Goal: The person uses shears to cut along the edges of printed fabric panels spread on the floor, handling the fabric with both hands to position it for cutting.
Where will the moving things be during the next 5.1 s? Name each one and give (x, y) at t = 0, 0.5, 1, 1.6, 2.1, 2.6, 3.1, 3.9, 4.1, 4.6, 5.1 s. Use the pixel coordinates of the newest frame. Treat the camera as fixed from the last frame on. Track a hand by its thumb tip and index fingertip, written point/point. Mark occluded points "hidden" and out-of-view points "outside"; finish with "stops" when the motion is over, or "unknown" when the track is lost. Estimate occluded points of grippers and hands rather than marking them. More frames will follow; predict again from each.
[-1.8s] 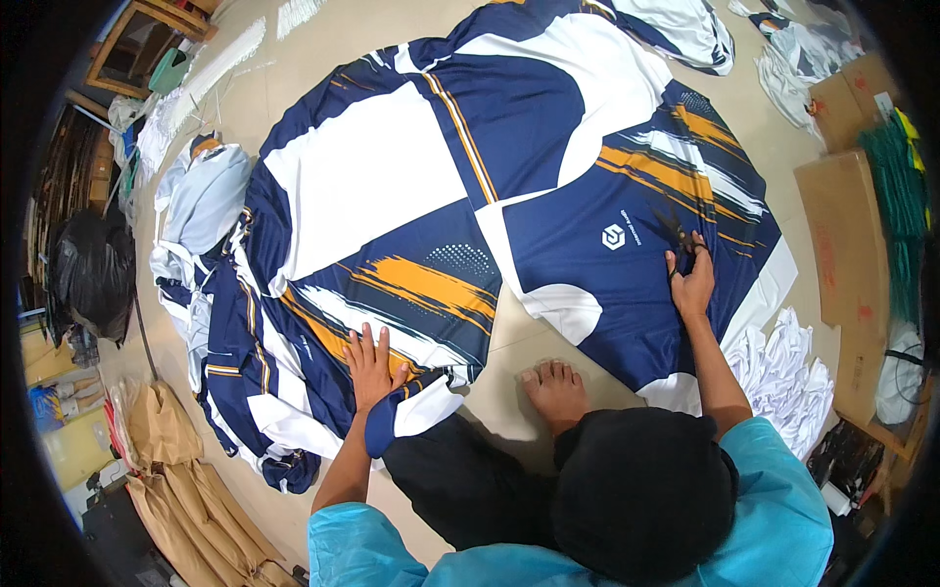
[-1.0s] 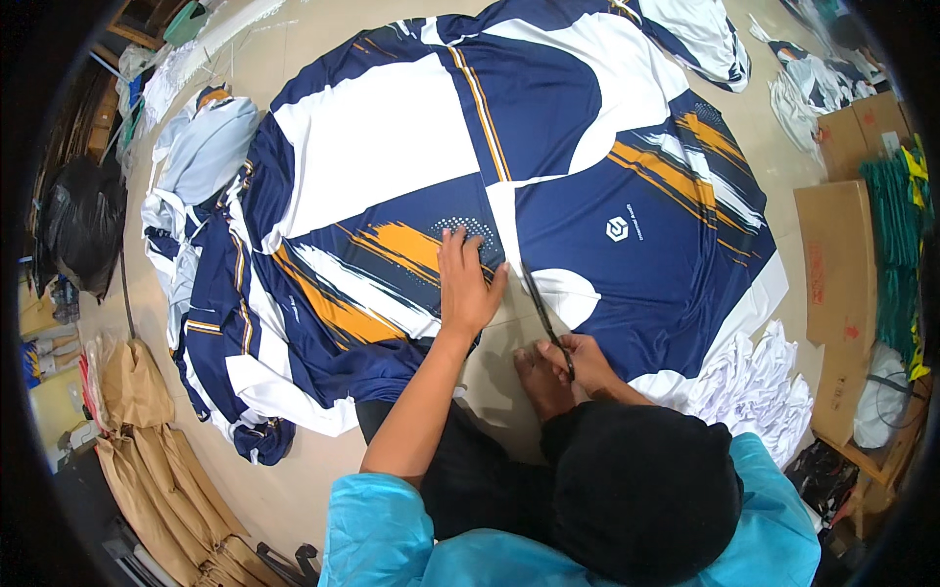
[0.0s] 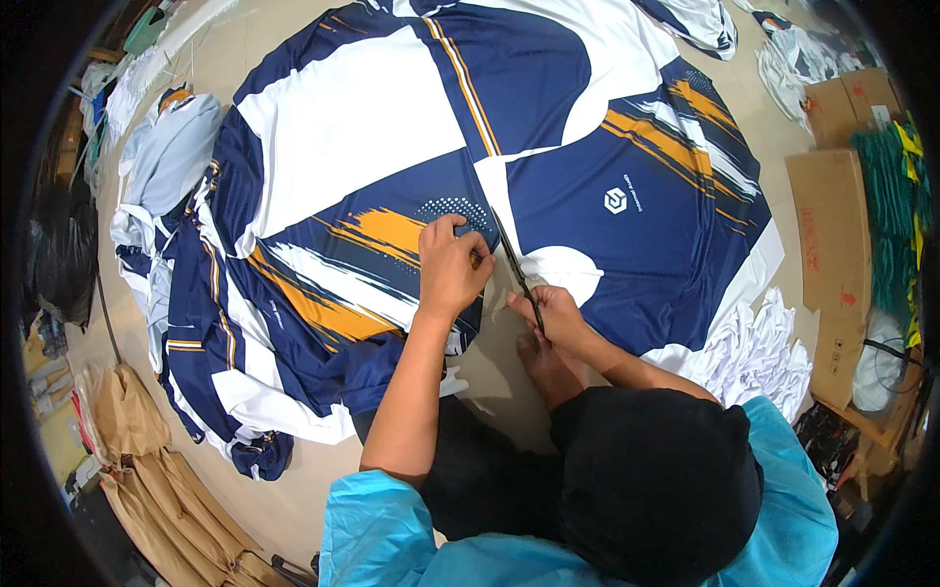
black tailor's shears: (517, 271) (517, 274) (518, 275) (518, 275) (517, 274) (518, 274) (518, 267) (514, 264) (513, 260) (513, 258) (510, 251)
right hand: (508, 297)/(525, 319) (508, 294)/(523, 316) (507, 298)/(521, 319) (509, 298)/(524, 320) (508, 298)/(522, 319) (508, 299)/(522, 321) (507, 292)/(520, 311) (504, 289)/(516, 309) (503, 283)/(515, 306) (502, 283)/(519, 306) (497, 270)/(516, 297)

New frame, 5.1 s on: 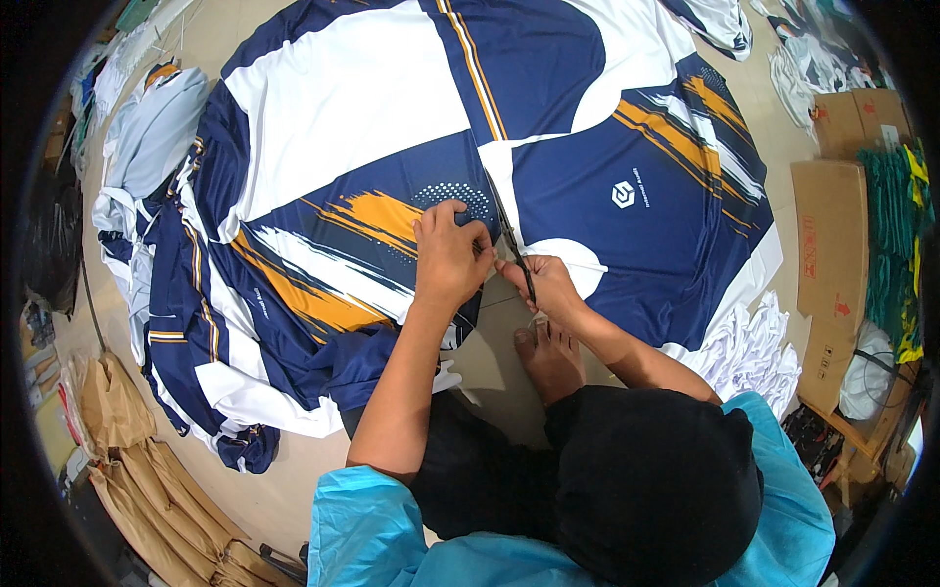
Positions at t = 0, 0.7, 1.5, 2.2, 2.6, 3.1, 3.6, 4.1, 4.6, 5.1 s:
black tailor's shears: (511, 241) (512, 241) (510, 233) (509, 231) (510, 232) (508, 227) (507, 223) (506, 221) (505, 218) (504, 213)
right hand: (497, 260)/(515, 289) (501, 269)/(520, 294) (497, 256)/(521, 281) (496, 253)/(518, 276) (496, 255)/(518, 280) (495, 251)/(517, 274) (496, 246)/(517, 269) (492, 245)/(514, 267) (490, 239)/(509, 262) (489, 234)/(506, 256)

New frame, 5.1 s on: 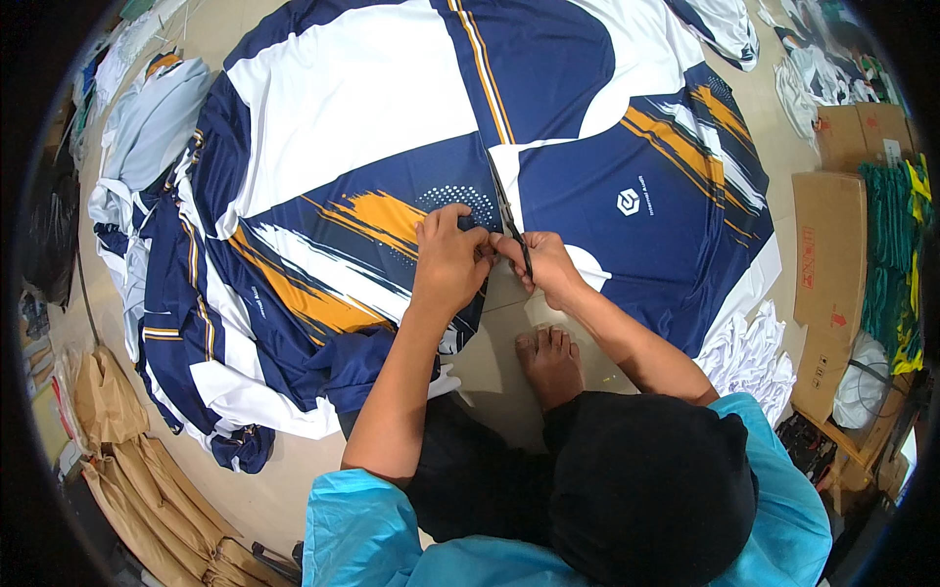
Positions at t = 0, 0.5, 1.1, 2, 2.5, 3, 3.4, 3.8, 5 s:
black tailor's shears: (508, 217) (508, 213) (508, 211) (506, 204) (503, 199) (501, 195) (500, 191) (500, 191) (497, 180)
right hand: (492, 238)/(509, 260) (493, 232)/(511, 256) (491, 229)/(513, 253) (488, 221)/(511, 246) (486, 214)/(511, 241) (484, 211)/(512, 237) (483, 208)/(513, 232) (484, 208)/(514, 232) (481, 198)/(509, 222)

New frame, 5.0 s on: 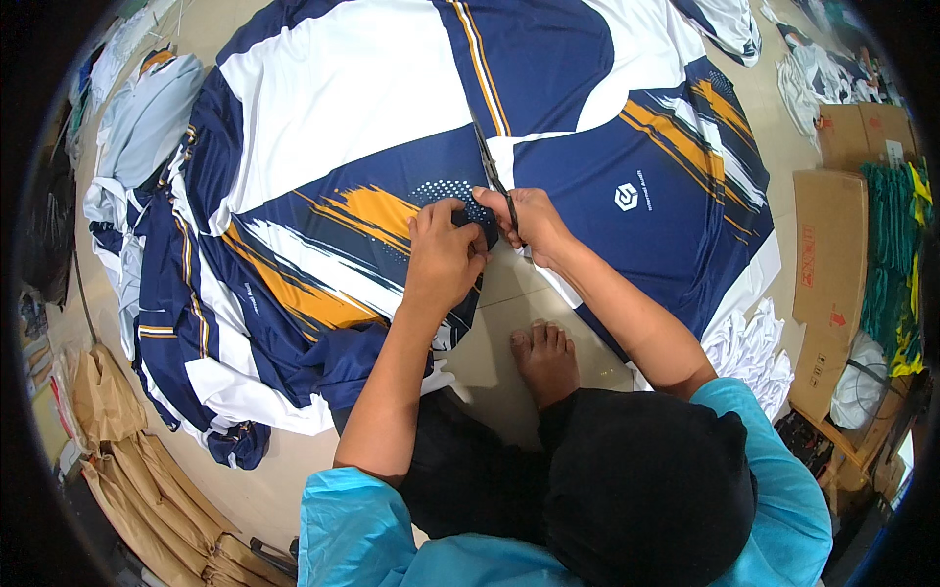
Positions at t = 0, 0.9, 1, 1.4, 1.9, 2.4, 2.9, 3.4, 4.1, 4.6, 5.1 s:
black tailor's shears: (492, 173) (506, 188) (549, 210) (627, 207) (664, 278) (689, 114) (688, 78) (773, 253) (583, 17) (791, 125) outside
navy, white and orange printed fabric sheet: (473, 126) (471, 130) (473, 129) (462, 128) (471, 191) (460, 198) (468, 190) (514, 186) (495, 179) (522, 212) (500, 133)
left hand: (481, 257)/(476, 247) (451, 226)/(444, 219) (377, 190)/(372, 192) (317, 193)/(301, 187) (352, 354)/(335, 328) (271, 251)/(266, 226) (304, 73)/(296, 54) (309, 328)/(303, 326) (293, 297)/(275, 277) (180, 301)/(176, 280) (243, 97)/(213, 87)
right hand: (475, 191)/(504, 216) (492, 206)/(520, 232) (541, 234)/(569, 255) (638, 236)/(648, 227) (663, 294)/(674, 297) (681, 136)/(693, 136) (692, 104)/(700, 96) (754, 267)/(766, 268) (595, 31)/(599, 24) (769, 127)/(777, 120) outside

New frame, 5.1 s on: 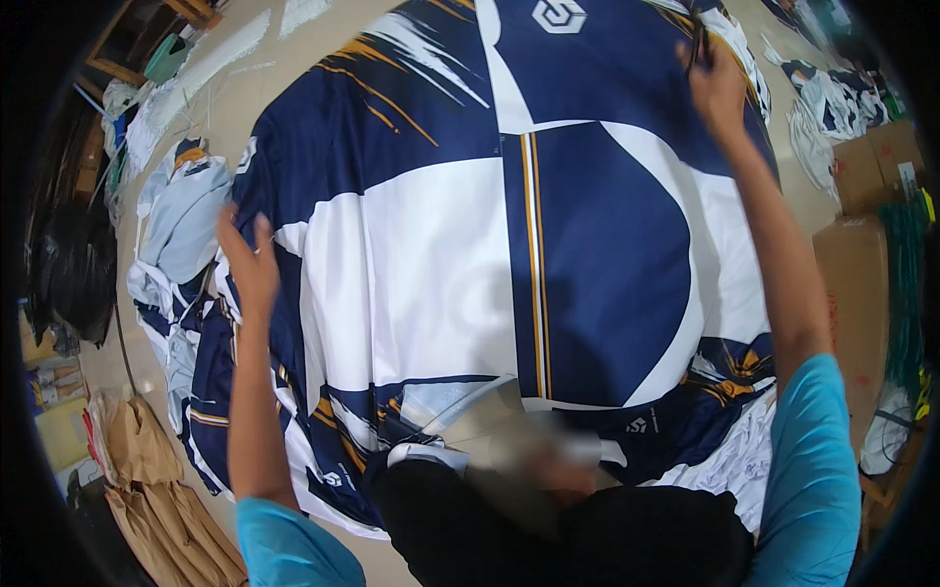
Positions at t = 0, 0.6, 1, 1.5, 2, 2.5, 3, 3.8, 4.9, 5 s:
black tailor's shears: (698, 32) (704, 289) (700, 299) (707, 354) (697, 371) (693, 229) (655, 124) (655, 95) (626, 426) (625, 427)
navy, white and orange printed fabric sheet: (507, 271) (494, 301) (497, 314) (525, 344) (518, 347) (528, 347) (526, 306) (512, 305) (515, 335) (514, 337)
left hand: (261, 221)/(231, 207) (331, 385)/(289, 370) (354, 425)/(315, 410) (405, 478)/(378, 457) (329, 448)/(296, 438) (313, 397)/(287, 374) unknown
right hand: (677, 45)/(699, 39) (687, 309)/(720, 291) (682, 322)/(711, 308) (696, 372)/(725, 351) (680, 393)/(707, 379) (677, 252)/(708, 230) (642, 148)/(671, 132) (627, 112)/(659, 109) (619, 447)/(643, 435) (616, 449)/(640, 436)

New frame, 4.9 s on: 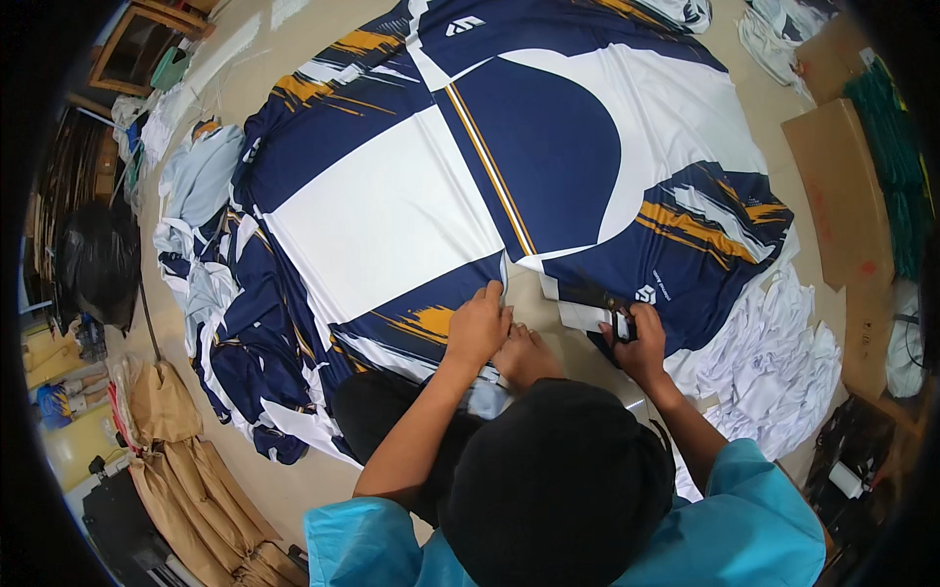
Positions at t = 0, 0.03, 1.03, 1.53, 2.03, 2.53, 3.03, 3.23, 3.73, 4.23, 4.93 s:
black tailor's shears: (607, 304) (605, 304) (626, 290) (543, 327) (532, 305) (528, 297) (529, 298) (530, 298) (529, 299) (526, 291) (526, 290)
left hand: (512, 308)/(497, 299) (514, 309)/(499, 300) (459, 286)/(432, 268) (505, 303)/(498, 298) (511, 306)/(505, 302) unknown
right hand: (603, 328)/(625, 312) (600, 329)/(622, 313) (607, 297)/(623, 308) (538, 351)/(558, 369) (523, 326)/(539, 347) (520, 320)/(537, 339) (521, 322)/(538, 340) (522, 322)/(538, 341) (523, 324)/(534, 340) (521, 315)/(533, 333) (518, 314)/(530, 331)

